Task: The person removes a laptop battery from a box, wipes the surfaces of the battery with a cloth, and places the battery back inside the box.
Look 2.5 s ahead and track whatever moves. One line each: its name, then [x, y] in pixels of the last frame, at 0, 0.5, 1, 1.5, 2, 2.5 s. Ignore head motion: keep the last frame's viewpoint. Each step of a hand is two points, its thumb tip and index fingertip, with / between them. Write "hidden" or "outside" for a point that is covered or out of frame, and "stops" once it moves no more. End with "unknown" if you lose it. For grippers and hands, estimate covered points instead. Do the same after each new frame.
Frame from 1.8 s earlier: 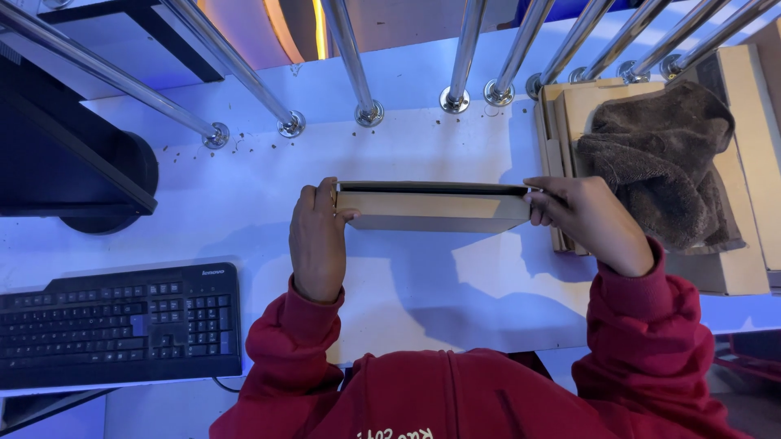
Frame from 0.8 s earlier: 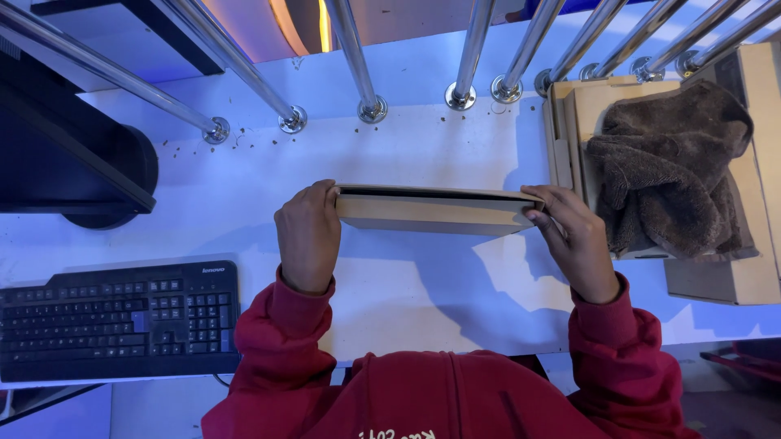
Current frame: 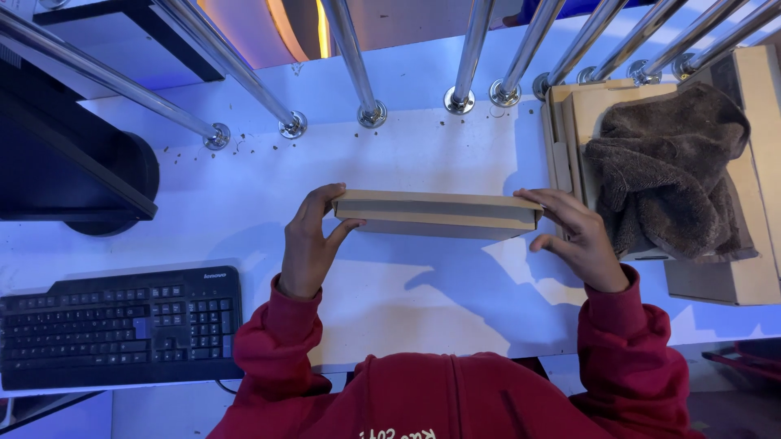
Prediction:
flat brown cardboard box: [436, 213] [437, 215] [435, 218] [442, 253] [439, 254] [456, 236]
dark brown cloth: [668, 172] [668, 172] [668, 172] [668, 172] [668, 166] [419, 255]
left hand: [360, 217]/[341, 185] [359, 219]/[353, 200] [355, 218]/[364, 213] [360, 225]/[369, 223] [374, 252]/[369, 227] [368, 248]/[359, 225]
right hand: [524, 237]/[524, 190] [516, 229]/[516, 207] [520, 226]/[509, 220] [513, 193]/[507, 174] [651, 193]/[690, 169] [394, 281]/[380, 258]

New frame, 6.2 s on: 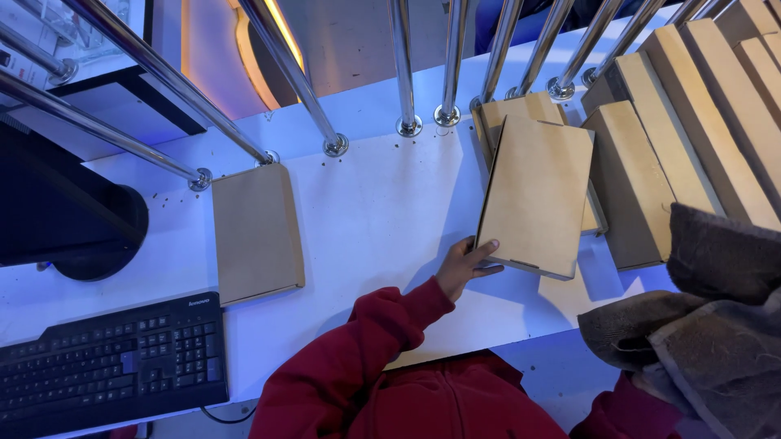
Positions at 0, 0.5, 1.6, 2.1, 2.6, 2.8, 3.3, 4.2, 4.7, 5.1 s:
flat brown cardboard battery box: [537, 195] [418, 227] [374, 243] [375, 218] [370, 257] [386, 260] [414, 229] [382, 256] [407, 233] [385, 252]
dark brown cloth: [696, 323] [619, 295] [403, 188] [387, 262] [434, 203] [462, 191] [382, 287] [437, 236] [371, 269] [442, 184]
left hand: [495, 241]/[491, 242] [377, 282]/[379, 278] [360, 302]/[347, 272] [349, 299]/[340, 272] [347, 327]/[334, 290] [354, 323]/[345, 291] [391, 319]/[379, 308] [397, 334]/[320, 275] [392, 320]/[335, 280] [396, 328]/[344, 293]
right hand: outside/[770, 399] [628, 361]/[621, 322] [384, 191]/[382, 166] [372, 291]/[360, 265] [426, 178]/[426, 169] [479, 161]/[473, 165] [373, 317]/[366, 305] [415, 237]/[417, 222] [357, 302]/[345, 285] [422, 202]/[413, 183]

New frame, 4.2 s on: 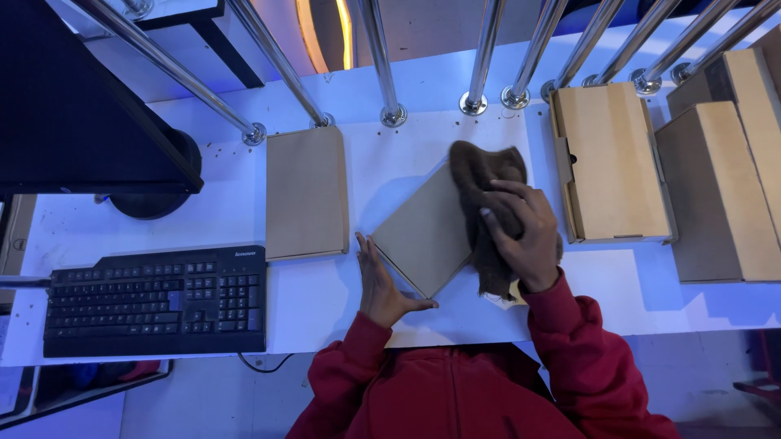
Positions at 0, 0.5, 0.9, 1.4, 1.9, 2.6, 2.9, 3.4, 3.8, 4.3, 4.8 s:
flat brown cardboard battery box: [433, 227] [459, 208] [436, 224] [458, 208] [451, 204] [431, 212] [429, 213] [437, 237] [442, 231] [463, 246] [463, 223]
dark brown cloth: [498, 213] [419, 239] [500, 162] [427, 244] [441, 252] [518, 170] [517, 173] [452, 194] [527, 162] [678, 159] [672, 170]
left hand: [437, 307]/[369, 237] [431, 293]/[381, 245] [436, 301]/[391, 258] [432, 299]/[391, 258] [435, 292]/[392, 260] [433, 291]/[385, 269] [412, 285]/[390, 287] [412, 298]/[408, 284] [420, 298]/[405, 300] [420, 316]/[388, 261] [400, 275]/[382, 252]
right hand: [480, 209]/[484, 194] [402, 269]/[392, 251] [479, 178]/[472, 158] [411, 290]/[408, 273] [444, 281]/[434, 268] [511, 170]/[505, 163] [512, 162]/[513, 158] [459, 218]/[450, 208] [526, 136]/[534, 128] [586, 190]/[597, 173] [551, 261]/[557, 267]

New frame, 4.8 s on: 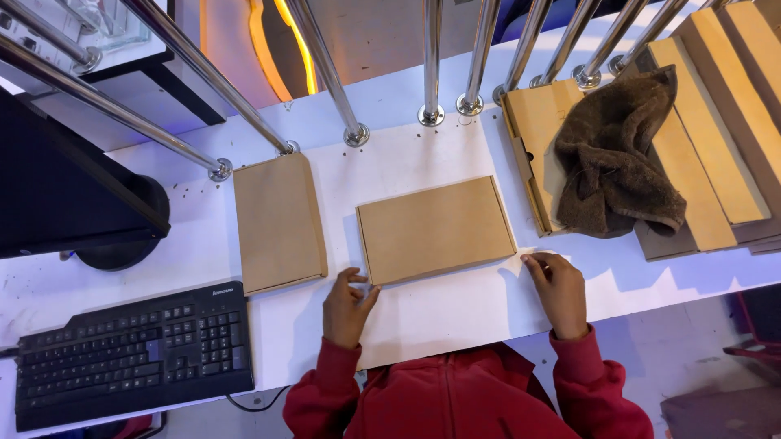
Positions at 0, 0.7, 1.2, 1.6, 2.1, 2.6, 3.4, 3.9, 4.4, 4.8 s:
flat brown cardboard battery box: [436, 230] [438, 220] [438, 216] [436, 218] [437, 224] [445, 244] [431, 232] [404, 208] [411, 203] [409, 212]
black laptop battery: hidden hidden hidden hidden hidden hidden [430, 256] [430, 256] [422, 241] [419, 240]
left hand: [381, 290]/[360, 270] [380, 277]/[366, 274] [376, 266]/[374, 261] [382, 273]/[379, 268] [378, 285]/[378, 268] [377, 297]/[372, 278] [340, 168]/[339, 196] [315, 134]/[321, 143] [317, 126]/[321, 134] [337, 169]/[315, 171]
right hand: [523, 256]/[530, 261] [502, 261]/[516, 250] [511, 247]/[521, 237] [512, 249]/[506, 234] [511, 257]/[505, 239] [535, 265]/[526, 251] [509, 209]/[526, 188] [492, 242]/[492, 229] [465, 209]/[463, 189] [456, 201]/[462, 197]

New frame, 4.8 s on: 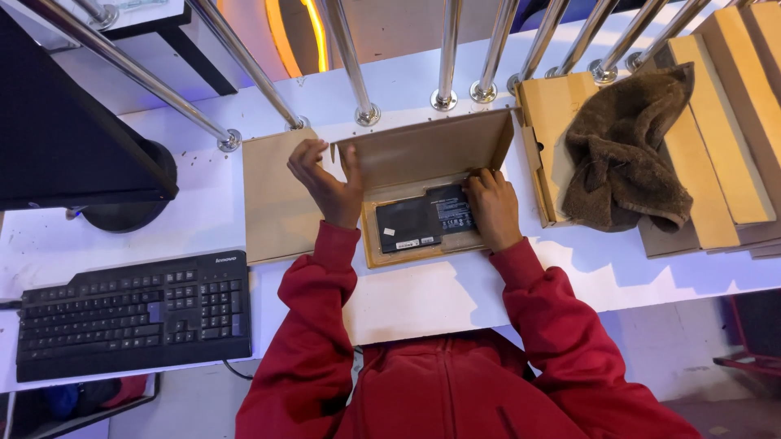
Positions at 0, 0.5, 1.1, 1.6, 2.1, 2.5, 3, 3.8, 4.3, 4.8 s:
flat brown cardboard battery box: [425, 183] [426, 201] stops
dark brown cloth: [625, 150] [625, 150] [625, 150] [625, 150] [625, 150] [625, 142] [621, 144] [479, 246] [494, 248] [530, 253]
black laptop battery: [427, 219] [426, 221] [427, 219] [445, 228] [457, 254] [446, 250] [437, 243] [433, 255] [437, 261] [448, 257]
left hand: [350, 146]/[328, 145] [394, 211]/[397, 206] [406, 216]/[401, 208] [418, 228]/[416, 222] [359, 252]/[435, 227] [369, 239]/[425, 225] [368, 242]/[421, 219] [380, 254]/[420, 233] [378, 266]/[401, 240] [358, 260]/[397, 242]
right hand: [464, 189]/[470, 185] [468, 191]/[475, 184] [476, 189]/[477, 188] [488, 226]/[493, 208] [503, 216]/[506, 213] [589, 160]/[621, 141] [601, 157]/[620, 147] [450, 283]/[447, 261] [469, 277]/[462, 255] [539, 252]/[529, 224]

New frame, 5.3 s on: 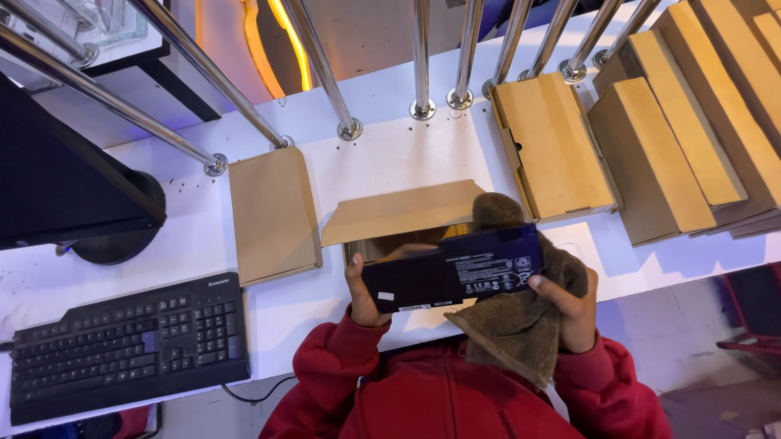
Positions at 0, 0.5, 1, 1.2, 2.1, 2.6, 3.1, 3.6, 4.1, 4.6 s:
dark brown cloth: [519, 305] [562, 322] [457, 301] [462, 273] [448, 279] [474, 314] [581, 159] [592, 174] stops
black laptop battery: [451, 268] [452, 283] [438, 248] [428, 278] [413, 273] [412, 266] [420, 269] [421, 263] [516, 226] [516, 231]
left hand: [356, 251]/[411, 252] [403, 275]/[481, 247] [393, 254]/[468, 237] [392, 253]/[462, 239] [384, 250]/[440, 242] [382, 242]/[450, 235] [384, 242]/[448, 222] [385, 241]/[442, 219] [422, 278]/[411, 239] [356, 268]/[354, 234]
right hand: [532, 283]/[537, 266] [545, 374]/[552, 385] [459, 330]/[454, 318] [490, 292]/[489, 271] [437, 314]/[418, 281] [489, 345]/[462, 321] [575, 179]/[608, 136] [438, 325]/[427, 303] [586, 236]/[575, 234] [587, 232]/[578, 233]

